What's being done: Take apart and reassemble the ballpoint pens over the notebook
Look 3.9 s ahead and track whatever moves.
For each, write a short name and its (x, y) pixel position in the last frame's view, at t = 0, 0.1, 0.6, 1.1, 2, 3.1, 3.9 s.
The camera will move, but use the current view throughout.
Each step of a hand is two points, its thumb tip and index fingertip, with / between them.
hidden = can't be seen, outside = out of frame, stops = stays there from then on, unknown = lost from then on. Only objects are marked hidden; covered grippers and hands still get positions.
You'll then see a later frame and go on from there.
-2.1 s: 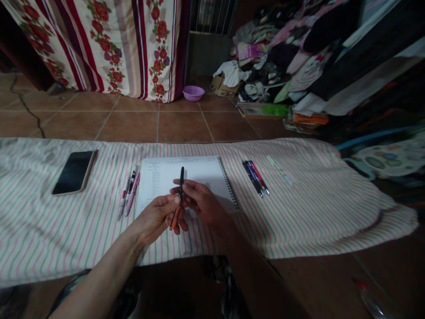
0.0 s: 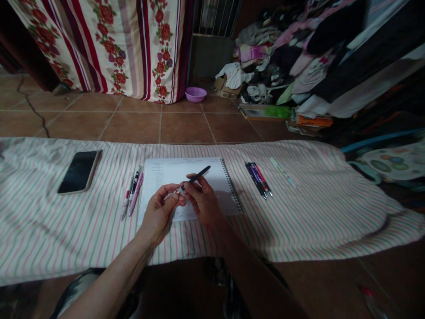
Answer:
right hand: (185, 183)/(188, 178) (187, 181)/(187, 180) (185, 183)/(188, 185) (185, 183)/(190, 182) (183, 185)/(187, 183) (181, 185)/(183, 189) (183, 185)/(184, 186)

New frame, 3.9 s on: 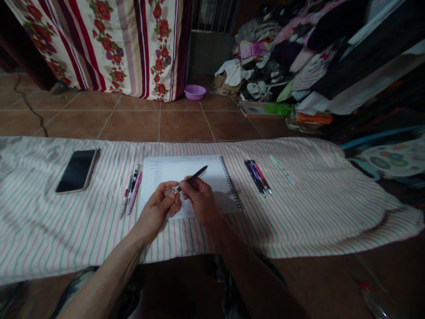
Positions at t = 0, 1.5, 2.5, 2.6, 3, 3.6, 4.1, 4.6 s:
left hand: (179, 191)/(178, 186) (174, 191)/(181, 188) (180, 192)/(186, 183) (178, 191)/(180, 182) (174, 184)/(177, 195) (177, 191)/(178, 196) (171, 199)/(179, 185) (177, 190)/(181, 184)
right hand: (181, 183)/(182, 184) (185, 178)/(186, 181) (193, 178)/(192, 180) (192, 177)/(193, 178) stops

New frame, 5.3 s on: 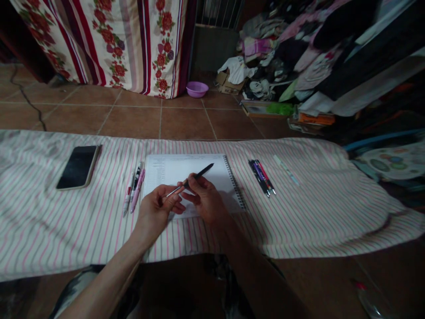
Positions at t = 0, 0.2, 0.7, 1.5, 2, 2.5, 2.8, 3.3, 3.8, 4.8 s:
black and rose-gold ballpoint pen: (189, 181) (189, 182) (193, 181) (188, 183) (192, 183) (191, 182) (190, 182) (176, 193) (164, 195) (160, 191)
left hand: (182, 194)/(181, 193) (180, 197)/(182, 189) (181, 195)/(187, 182) (178, 193)/(182, 185) (179, 192)/(179, 182) (180, 193)/(184, 180) (187, 198)/(185, 175) (172, 184)/(178, 184) (167, 183)/(172, 183) (158, 181)/(163, 182)
right hand: (189, 178)/(189, 179) (190, 179)/(190, 180) (191, 180)/(194, 179) (188, 181)/(187, 182) (190, 180)/(188, 182) (190, 178)/(189, 179) (191, 179)/(191, 180) (173, 191)/(170, 189) (168, 190)/(164, 190) (167, 210)/(169, 199)

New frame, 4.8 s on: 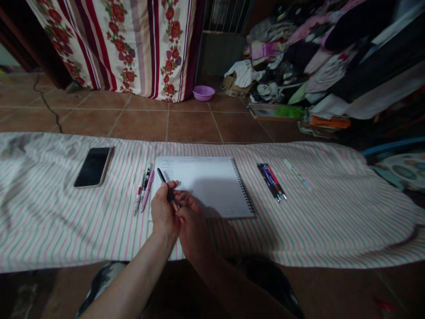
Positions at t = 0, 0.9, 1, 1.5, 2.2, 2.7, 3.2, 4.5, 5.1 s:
black and rose-gold ballpoint pen: (170, 192) (169, 186) (169, 185) (171, 184) (175, 185) (177, 183) (175, 182) (176, 184) (174, 186)
left hand: (168, 183)/(173, 183) (161, 179)/(167, 176) (161, 179)/(167, 175) (168, 179)/(170, 177) (176, 183)/(176, 182) (184, 185)/(182, 184) (175, 181)/(174, 181) (175, 184)/(176, 185) (173, 186)/(174, 185)
right hand: (177, 211)/(179, 200) (176, 200)/(176, 197) (177, 198)/(176, 196) (185, 191)/(180, 193) (187, 193)/(189, 193) (194, 188)/(189, 202) unknown

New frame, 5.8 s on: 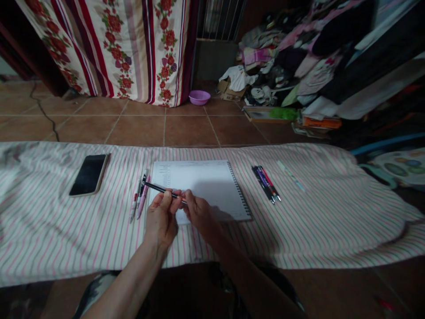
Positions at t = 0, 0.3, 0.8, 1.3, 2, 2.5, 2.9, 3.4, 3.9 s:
black and rose-gold ballpoint pen: (170, 194) (167, 191) (167, 193) (166, 191) (165, 192) (166, 192) (171, 193) (176, 194) (178, 207)
left hand: (170, 192)/(172, 192) (164, 189)/(166, 189) (166, 193)/(168, 191) (165, 190)/(166, 190) (164, 191)/(165, 192) (164, 190)/(166, 190) (172, 192)/(174, 190) (178, 191)/(179, 191) (175, 215)/(178, 202)

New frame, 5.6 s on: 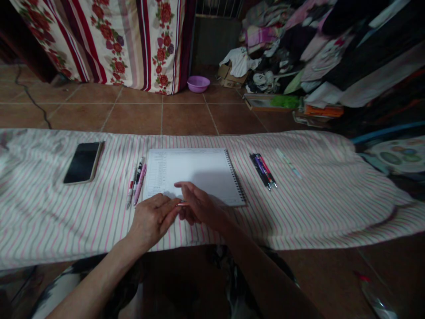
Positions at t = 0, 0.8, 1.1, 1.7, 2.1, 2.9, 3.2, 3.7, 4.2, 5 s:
black and rose-gold ballpoint pen: (174, 205) (173, 199) (173, 200) (168, 195) (170, 196) (173, 197) stops
left hand: (177, 209)/(184, 201) (173, 204)/(181, 196) (172, 203)/(179, 191) (171, 198)/(175, 193) (172, 199)/(176, 196) (175, 200)/(178, 193) (176, 201)/(181, 192) (178, 200)/(181, 195) (177, 200)/(180, 196) (177, 203)/(183, 195)
right hand: (184, 188)/(174, 187) (185, 198)/(184, 198) (184, 198)/(187, 202) (183, 198)/(180, 185) (185, 194)/(182, 189) (184, 194)/(187, 195) (184, 190)/(191, 198) (185, 191)/(184, 190) (184, 198)/(180, 195) (182, 194)/(190, 202)

